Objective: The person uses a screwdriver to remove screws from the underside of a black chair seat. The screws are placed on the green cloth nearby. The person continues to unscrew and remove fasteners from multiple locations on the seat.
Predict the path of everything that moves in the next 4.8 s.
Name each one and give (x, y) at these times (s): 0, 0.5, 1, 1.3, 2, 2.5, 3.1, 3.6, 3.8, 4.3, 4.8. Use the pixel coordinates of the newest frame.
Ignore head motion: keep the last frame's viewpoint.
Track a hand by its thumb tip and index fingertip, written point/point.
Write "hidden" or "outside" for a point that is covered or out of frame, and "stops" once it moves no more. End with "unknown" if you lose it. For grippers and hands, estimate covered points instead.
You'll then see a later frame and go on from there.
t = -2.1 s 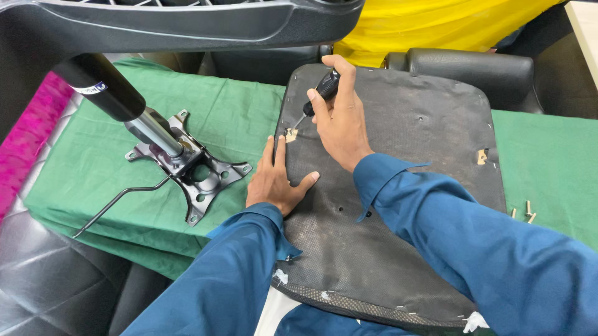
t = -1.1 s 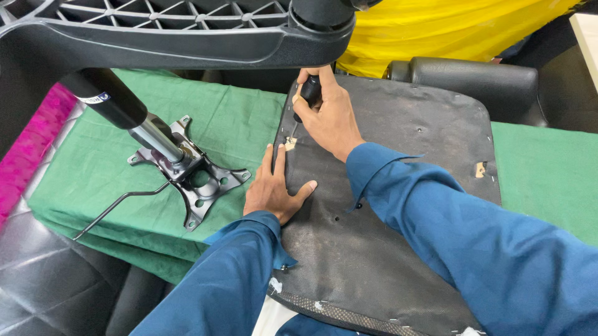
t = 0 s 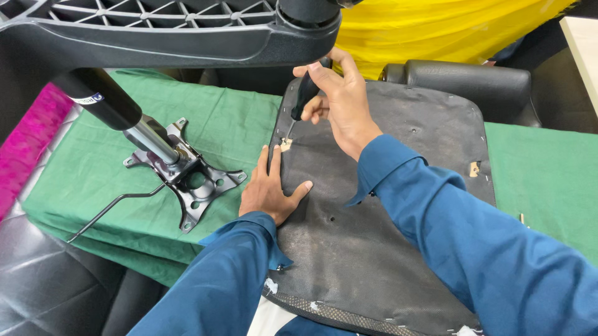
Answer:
right hand: (318, 66)/(317, 59) (332, 57)/(306, 67) (334, 58)/(309, 72) (333, 57)/(313, 78) (340, 55)/(317, 79) (343, 55)/(317, 73) (329, 57)/(313, 73) (319, 67)/(305, 69) (332, 62)/(314, 72) (326, 64)/(313, 61) (305, 72)/(306, 65)

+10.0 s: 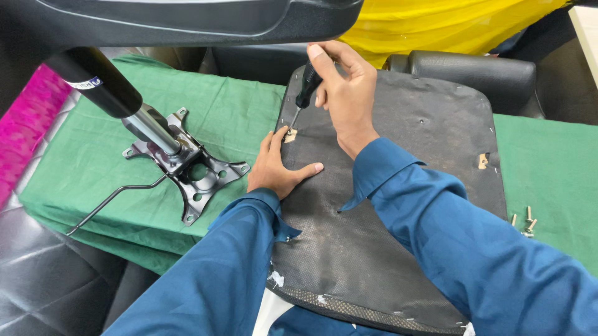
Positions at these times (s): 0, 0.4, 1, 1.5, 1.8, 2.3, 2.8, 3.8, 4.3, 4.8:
right hand: (316, 55)/(310, 52) (322, 55)/(322, 45) (323, 55)/(316, 49) (331, 56)/(317, 46) (312, 51)/(310, 42) (316, 54)/(315, 43) (322, 58)/(324, 43) (322, 55)/(329, 37) (318, 63)/(326, 43) (324, 57)/(326, 41)

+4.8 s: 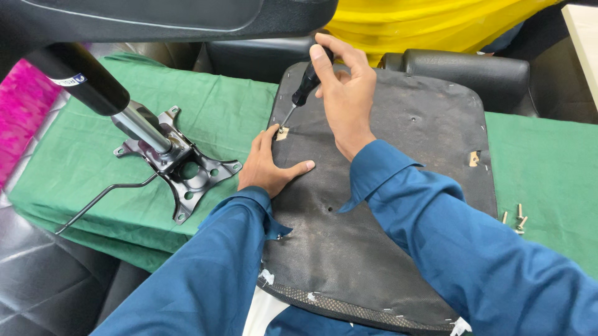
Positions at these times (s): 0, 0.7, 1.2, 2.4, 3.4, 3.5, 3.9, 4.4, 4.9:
right hand: (315, 53)/(318, 38) (318, 53)/(315, 36) (317, 56)/(315, 41) (337, 52)/(328, 34) (332, 60)/(333, 40) (338, 59)/(328, 36) (330, 59)/(333, 38) (324, 52)/(329, 31) (323, 52)/(327, 35)

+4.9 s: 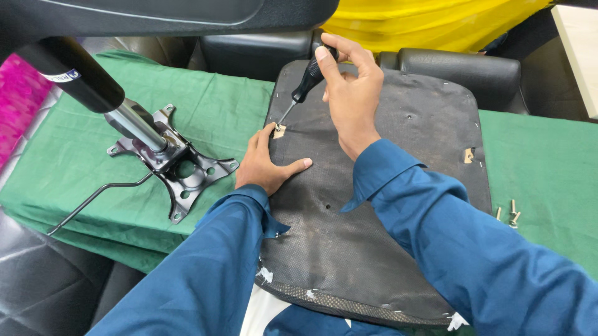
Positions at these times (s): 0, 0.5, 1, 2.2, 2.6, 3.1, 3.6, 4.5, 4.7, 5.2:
black-handled screwdriver: (303, 91) (308, 91) (310, 91) (343, 86) (352, 124) (342, 125) stops
left hand: (309, 164)/(272, 123) (309, 164)/(271, 124) (308, 163)/(271, 123) (308, 162)/(270, 123) (304, 156)/(272, 123) (276, 128)/(279, 121) (282, 125)/(273, 119) (284, 123)/(263, 135) (283, 124)/(267, 125) (284, 118)/(267, 121)
right hand: (319, 50)/(323, 33) (325, 53)/(332, 34) (329, 56)/(338, 34) (395, 69)/(396, 57) (390, 122)/(386, 113) (365, 142)/(370, 120) stops

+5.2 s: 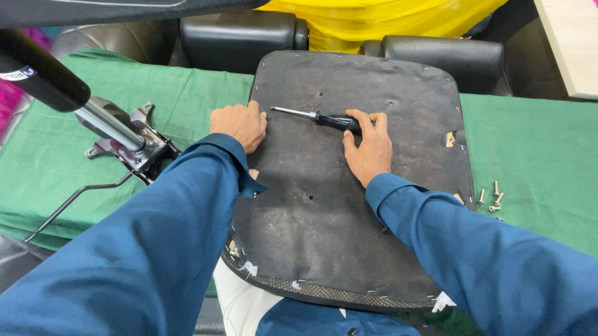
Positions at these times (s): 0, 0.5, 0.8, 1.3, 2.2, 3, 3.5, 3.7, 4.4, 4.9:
small silver screw: hidden hidden hidden hidden hidden hidden hidden hidden (342, 155) (456, 155)
left hand: (265, 112)/(249, 117) (264, 113)/(248, 121) (268, 114)/(247, 130) (268, 111)/(248, 124) (260, 118)/(251, 127) (257, 113)/(251, 123) (294, 132)/(292, 129) (308, 134)/(302, 132) (326, 157)/(315, 147) (318, 177)/(308, 145)
right hand: (347, 134)/(350, 113) (347, 134)/(350, 111) (347, 134)/(350, 111) (346, 134)/(350, 112) (346, 135)/(349, 112) (346, 134)/(349, 112) (342, 137)/(353, 107) (331, 145)/(334, 127) (345, 159)/(347, 153) (454, 163)/(458, 158)

